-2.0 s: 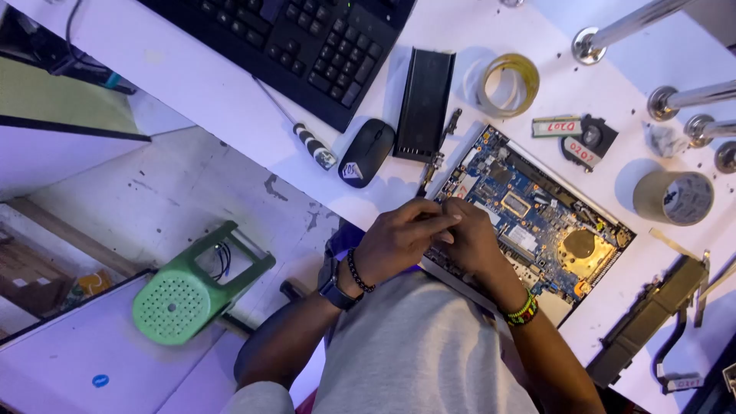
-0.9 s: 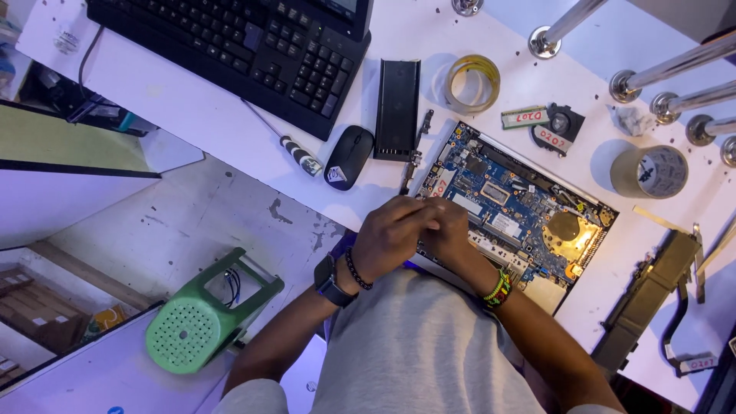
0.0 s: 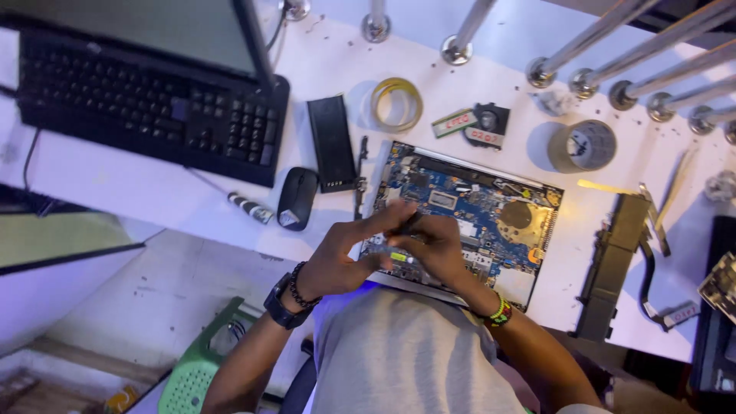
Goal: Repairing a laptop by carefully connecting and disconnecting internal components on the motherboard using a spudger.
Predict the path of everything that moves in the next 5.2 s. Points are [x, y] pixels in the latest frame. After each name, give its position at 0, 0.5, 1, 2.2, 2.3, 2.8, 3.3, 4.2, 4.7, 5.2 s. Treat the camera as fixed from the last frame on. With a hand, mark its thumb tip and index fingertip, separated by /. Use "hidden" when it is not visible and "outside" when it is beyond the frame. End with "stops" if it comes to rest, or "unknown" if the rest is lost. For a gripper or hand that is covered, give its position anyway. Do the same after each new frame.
black spudger tool: [412, 233] [614, 250] [602, 235] [591, 259] [531, 253] [475, 256] [467, 261] [477, 253] [455, 253] [433, 218]
left hand: [400, 258]/[403, 196] [576, 184]/[585, 174] [564, 158]/[566, 159] [517, 230]/[523, 227] [477, 246]/[482, 241] [409, 262]/[416, 257] [401, 256]/[411, 249] [409, 243]/[418, 239] [405, 250]/[409, 241] [368, 238]/[364, 217]
right hand: [388, 243]/[396, 234] [603, 245]/[589, 242] [587, 224]/[577, 228] [562, 256]/[558, 248] [510, 255]/[515, 245] [453, 261]/[461, 254] [444, 262]/[452, 259] [451, 254]/[459, 249] [423, 254]/[443, 250] [408, 225]/[423, 216]

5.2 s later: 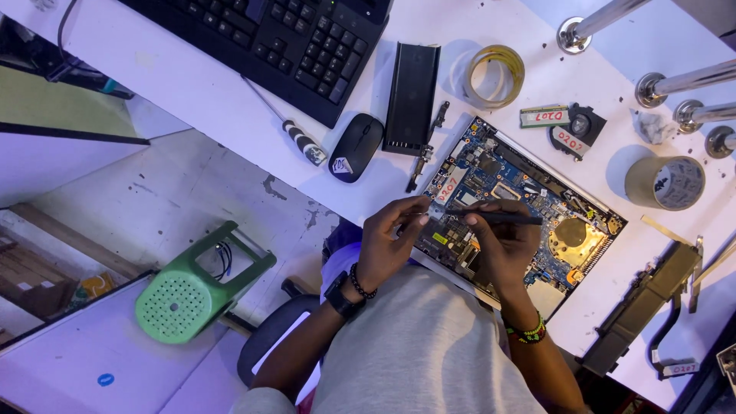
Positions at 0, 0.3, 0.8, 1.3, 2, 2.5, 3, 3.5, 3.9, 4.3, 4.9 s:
black spudger tool: [497, 216] [496, 212] [499, 210] [499, 214] [479, 209] [464, 197] [450, 201] [456, 196] [460, 191] [479, 201] [500, 213]
left hand: [423, 216]/[425, 193] [427, 210]/[429, 194] [433, 209]/[440, 201] [436, 215]/[441, 206] [425, 217]/[428, 201] [418, 215]/[423, 201] [428, 204]/[434, 183] [467, 204]/[472, 190] [454, 212]/[469, 183] [433, 209]/[435, 189] [443, 215]/[449, 211]
right hand: [467, 215]/[486, 210] [467, 209]/[487, 204] [469, 207]/[489, 204] [469, 213]/[488, 210] [460, 209]/[483, 203] [444, 197]/[472, 185] [441, 202]/[443, 196] [451, 200]/[454, 195] [451, 197]/[456, 199] [461, 204]/[463, 197] [481, 214]/[487, 205]

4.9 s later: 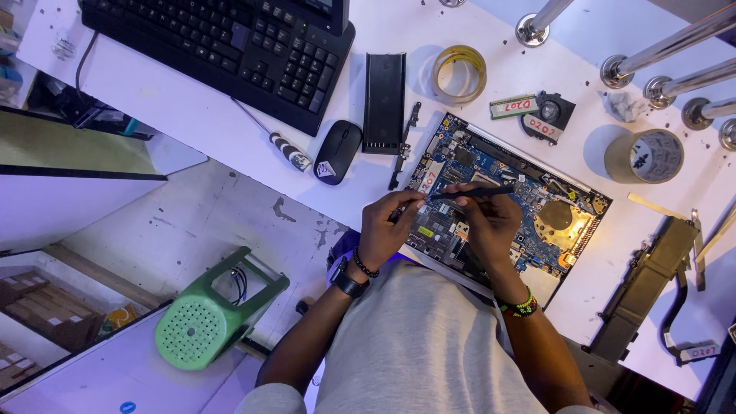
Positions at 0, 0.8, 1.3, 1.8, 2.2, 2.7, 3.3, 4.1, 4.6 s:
black spudger tool: [473, 193] [482, 208] [476, 211] [479, 208] [466, 193] [438, 190] stops
left hand: [419, 201]/[424, 196] [427, 202]/[434, 202] [415, 206]/[429, 203] [421, 199]/[431, 197] [417, 201]/[413, 175] [397, 205]/[403, 193] [397, 204]/[401, 195] [404, 199]/[407, 191] [405, 203]/[410, 195]
right hand: [455, 195]/[459, 187] [463, 208]/[467, 204] [451, 210]/[469, 208] [455, 206]/[468, 204] [444, 196]/[465, 182] [428, 192]/[440, 179] stops

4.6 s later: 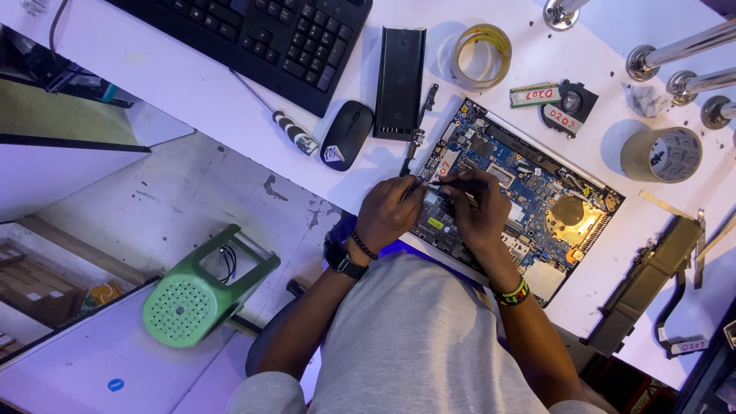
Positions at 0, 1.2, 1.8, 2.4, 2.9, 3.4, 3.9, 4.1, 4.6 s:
black spudger tool: [458, 184] [451, 184] [447, 184] [446, 181] hidden hidden hidden hidden [476, 169]
left hand: [418, 194]/[425, 187] [417, 192]/[422, 184] [420, 191]/[421, 185] [420, 179]/[428, 161] [454, 182]/[469, 184] [449, 180]/[471, 185] [459, 183]/[474, 178] [444, 180]/[476, 177] [421, 186]/[427, 172]
right hand: [445, 185]/[462, 176] [443, 184]/[453, 175] [443, 186]/[449, 177] [438, 183]/[436, 178] [447, 183]/[445, 181] [442, 181]/[444, 171] [445, 175]/[448, 172] [433, 185]/[443, 171] [450, 180]/[458, 169]

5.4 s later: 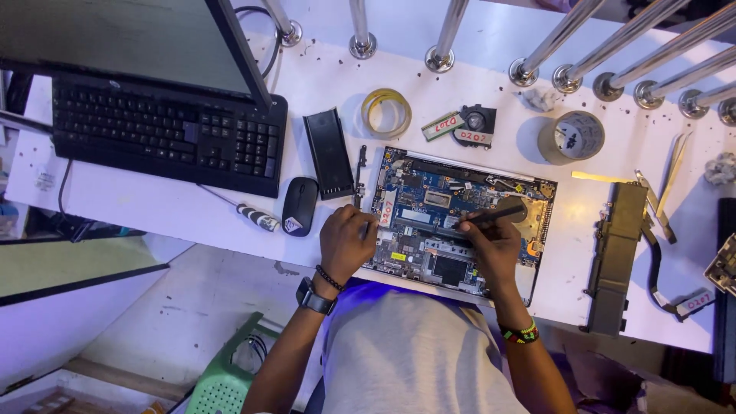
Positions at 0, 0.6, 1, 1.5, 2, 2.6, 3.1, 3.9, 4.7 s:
black spudger tool: [490, 216] [514, 234] [554, 272] [588, 221] [589, 217] [586, 224] stops
left hand: [374, 224]/[372, 225] [371, 228]/[371, 228] [424, 223]/[428, 209] [544, 153]/[550, 146] [588, 125]/[596, 116] [553, 143]/[559, 153] [565, 138]/[571, 147] [576, 142]/[581, 138] [604, 155]/[599, 154]
right hand: [457, 225]/[467, 217] [485, 232]/[495, 229] [527, 263]/[535, 263] [564, 224]/[566, 223] [560, 219]/[564, 217] [563, 224]/[561, 222] [560, 222]/[560, 221] [555, 222]/[561, 222] [563, 228]/[572, 222]

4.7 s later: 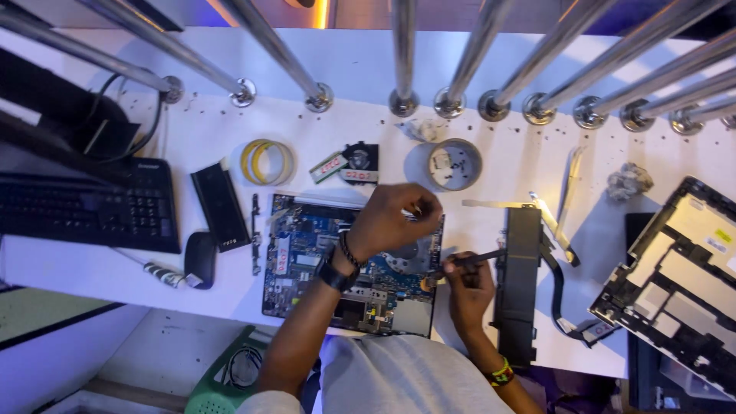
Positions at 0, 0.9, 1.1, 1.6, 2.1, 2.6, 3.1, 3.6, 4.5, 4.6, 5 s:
black spudger tool: [471, 261] [305, 288] [289, 298] [311, 291] [300, 282] [291, 267] [288, 225] [302, 255] [263, 281] [261, 283] [256, 288]
left hand: [439, 209]/[440, 205] [251, 295]/[257, 292] [245, 299]/[251, 293] [258, 294]/[265, 287] [261, 280]/[270, 275] [250, 296]/[234, 253] [242, 283]/[244, 271] [244, 288]/[249, 282] [224, 297]/[220, 294] stops
right hand: [449, 266]/[461, 257] [290, 293]/[301, 285] [271, 298]/[284, 292] [292, 290]/[307, 285] [278, 282]/[291, 277] [265, 275]/[278, 267] [271, 233]/[281, 219] [286, 263]/[294, 251] [249, 295]/[254, 279] [246, 294]/[251, 281] [243, 294]/[245, 285]

